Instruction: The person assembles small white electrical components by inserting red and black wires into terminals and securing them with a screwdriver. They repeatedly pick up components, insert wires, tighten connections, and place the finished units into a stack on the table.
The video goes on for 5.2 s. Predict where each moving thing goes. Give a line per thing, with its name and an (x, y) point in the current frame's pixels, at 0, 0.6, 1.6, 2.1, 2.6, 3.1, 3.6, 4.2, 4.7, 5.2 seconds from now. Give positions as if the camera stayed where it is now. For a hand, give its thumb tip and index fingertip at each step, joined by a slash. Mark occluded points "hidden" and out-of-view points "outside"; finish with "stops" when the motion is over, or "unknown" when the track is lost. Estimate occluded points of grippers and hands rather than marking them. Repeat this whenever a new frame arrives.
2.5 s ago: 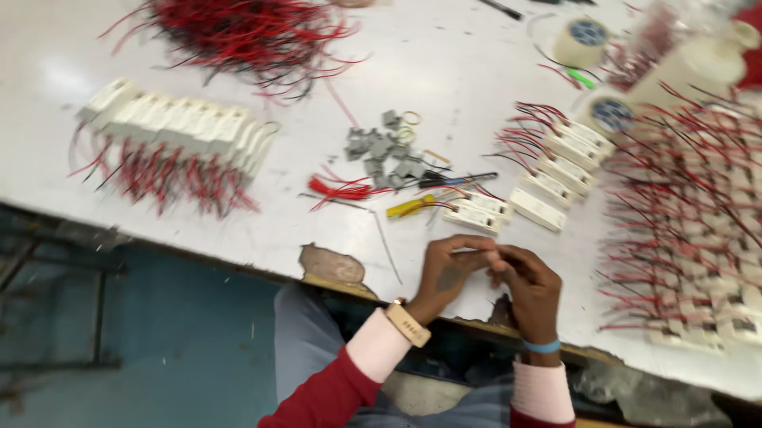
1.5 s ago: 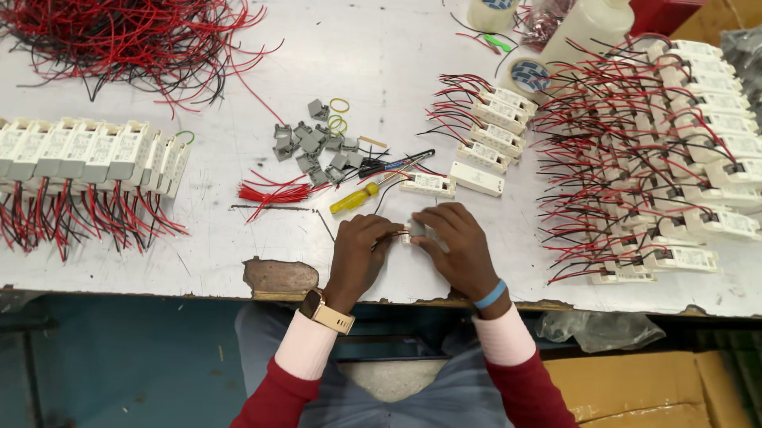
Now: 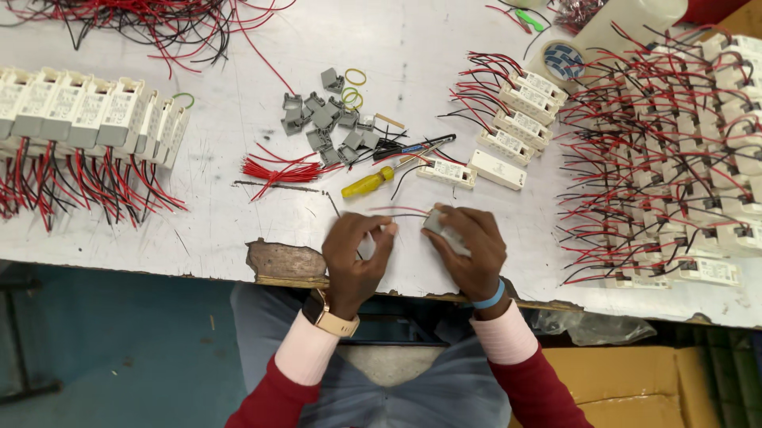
white module with red and black wires: (450, 234) (442, 221) (460, 229) (457, 232) (476, 234) (473, 231) (466, 233) (455, 244) (127, 101) outside
grey plastic end cap: (435, 221) (438, 225) (435, 226) hidden hidden hidden (435, 226) (431, 225) (142, 111) hidden
left hand: (396, 224)/(391, 215) (437, 231)/(434, 203) (434, 228)/(430, 211) (428, 231)/(422, 217) (430, 230)/(426, 214) (438, 231)/(437, 215) (434, 222)/(433, 208) (420, 250)/(419, 217) (170, 117)/(130, 114) outside
right hand: (427, 230)/(443, 214) (430, 230)/(447, 208) (432, 231)/(444, 216) (427, 243)/(442, 218) (438, 240)/(454, 219) (434, 237)/(450, 215) (434, 233)/(449, 216) (444, 221)/(434, 211) (449, 211)/(443, 205) (429, 216)/(426, 212)

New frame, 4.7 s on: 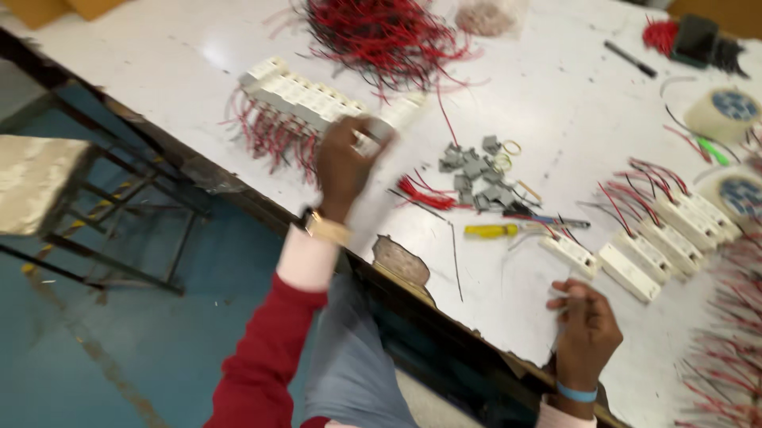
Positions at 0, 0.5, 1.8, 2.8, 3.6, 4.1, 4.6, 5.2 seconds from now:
white module with red and black wires: (395, 119) (271, 84) (303, 83) stops
white module with red and black wires: (570, 253) (570, 253) (578, 279) (551, 298) (560, 288) (542, 294) (543, 299) (544, 302)
grey plastic end cap: hidden hidden hidden (562, 293) (578, 281) (543, 283) stops
left hand: (390, 138)/(370, 129) (284, 100)/(252, 72) (569, 281)/(589, 267) (561, 287)/(566, 281) (544, 279)/(548, 273) (523, 280)/(530, 276) (530, 278)/(530, 277) (524, 293)/(529, 285)
right hand: (575, 289)/(569, 283) (550, 288)/(547, 284) (595, 299)/(604, 284) (560, 300)/(575, 286) (561, 292)/(584, 272) (533, 292)/(547, 276) (535, 291)/(551, 278) (532, 296)/(544, 279)

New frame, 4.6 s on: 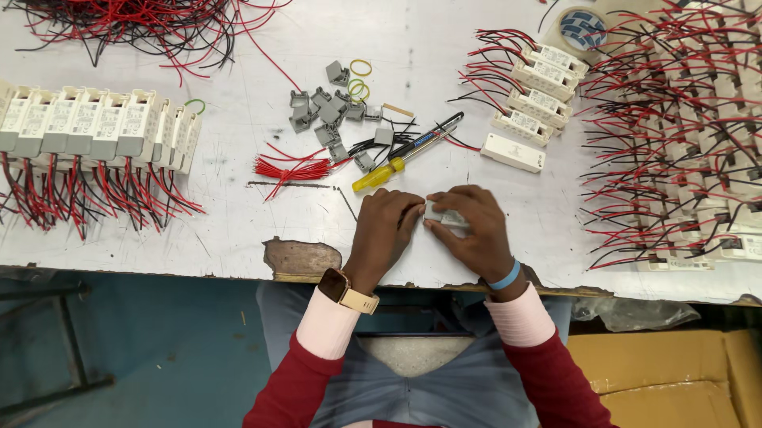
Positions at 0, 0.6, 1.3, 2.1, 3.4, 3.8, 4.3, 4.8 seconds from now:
white module with red and black wires: (445, 216) (444, 218) (440, 224) (444, 230) (424, 224) (424, 232) (473, 206) (445, 232)
grey plastic end cap: (433, 210) (434, 214) (429, 219) (433, 227) hidden hidden (472, 206) (463, 226)
left hand: (422, 208)/(421, 206) (423, 226)/(424, 216) (422, 226)/(420, 220) (420, 229)/(422, 218) (420, 232)/(412, 209) (417, 233)/(411, 218) (403, 212)/(378, 175) (468, 255)/(452, 202)
right hand: (430, 221)/(438, 203) (429, 227)/(432, 207) (435, 232)/(430, 211) (435, 238)/(431, 225) (413, 239)/(420, 210) (409, 241)/(421, 216) (460, 215)/(471, 192) (455, 235)/(454, 195)

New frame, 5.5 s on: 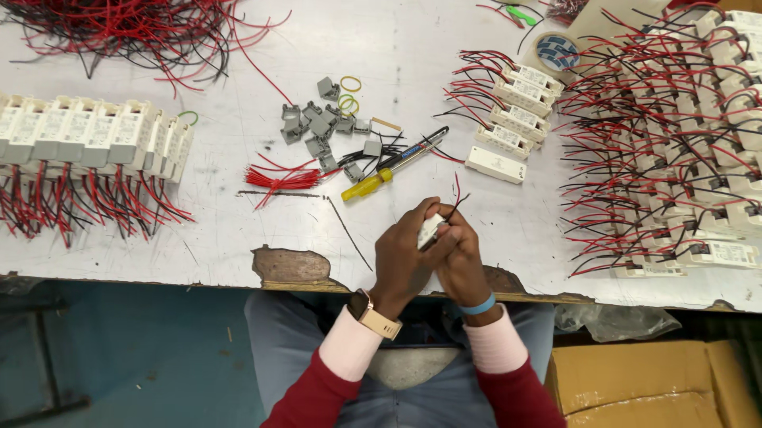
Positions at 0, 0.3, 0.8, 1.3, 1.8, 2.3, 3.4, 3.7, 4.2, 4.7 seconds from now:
white module with red and black wires: (430, 231) (431, 231) (425, 228) (426, 233) (420, 228) (423, 232) (436, 222) (431, 225) (424, 238) (409, 219)
grey plastic end cap: hidden hidden hidden (445, 230) hidden hidden hidden hidden hidden (409, 228)
left hand: (460, 231)/(434, 198) (456, 234)/(435, 206) (448, 244)/(430, 193) (450, 260)/(429, 200) (439, 230)/(434, 212) (449, 239)/(434, 206) (424, 227)/(430, 203) (424, 230)/(428, 199) (430, 248)/(426, 220) (407, 225)/(404, 200)
right hand: (433, 228)/(425, 213) (440, 230)/(431, 219) (446, 225)/(429, 207) (434, 241)/(430, 213) (426, 225)/(420, 211) (430, 237)/(422, 222) (430, 237)/(444, 209) (428, 233)/(434, 208) (435, 240)/(428, 219) (415, 235)/(421, 206)

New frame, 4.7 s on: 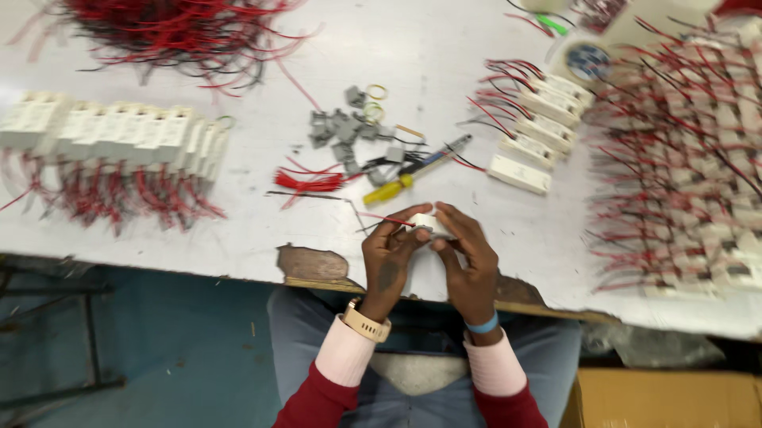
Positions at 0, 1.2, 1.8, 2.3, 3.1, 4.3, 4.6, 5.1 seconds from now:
white module with red and black wires: (429, 226) outside (17, 110) (9, 111) (22, 104) stops
white module with red and black wires: (519, 175) (519, 175) (519, 175) (519, 175) (508, 186) (488, 221) (477, 227) (473, 225)
left hand: (428, 232)/(425, 208) (59, 132)/(28, 126) (84, 119)/outside (79, 120)/outside (391, 209)/(392, 186) (474, 236)/(466, 208) (466, 230)/(457, 208) (441, 216)/(444, 214)
right hand: (435, 243)/(443, 214) (408, 237)/(409, 220) (412, 229)/(411, 218) (412, 231)/(412, 219) (507, 196)/(517, 179) (481, 208)/(486, 203) (456, 228)/(465, 206) (455, 226)/(462, 207)

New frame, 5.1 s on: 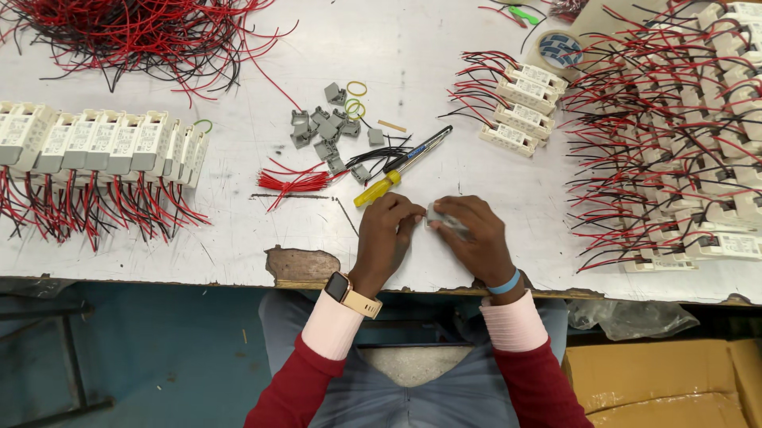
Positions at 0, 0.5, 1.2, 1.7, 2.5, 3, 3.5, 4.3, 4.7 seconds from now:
white module with red and black wires: (449, 222) (447, 220) (447, 219) (441, 218) (442, 232) (467, 211) (434, 262) (475, 271) (465, 278)
grey plastic end cap: (436, 218) (435, 215) (433, 214) (427, 224) (428, 231) (470, 216) (451, 251) (476, 276) (478, 272)
left hand: (418, 216)/(421, 213) (419, 220)/(423, 216) (430, 222)/(427, 199) (433, 234)/(427, 210) (429, 231)/(427, 213) (466, 238)/(449, 211) (488, 287)/(417, 212) (506, 265)/(486, 250) (519, 316)/(465, 220)
right hand: (432, 225)/(437, 206) (433, 226)/(435, 207) (434, 232)/(437, 208) (426, 235)/(437, 205) (424, 239)/(438, 217) (467, 225)/(468, 198) (471, 255)/(424, 240) (508, 268)/(492, 270) (485, 278)/(458, 254)

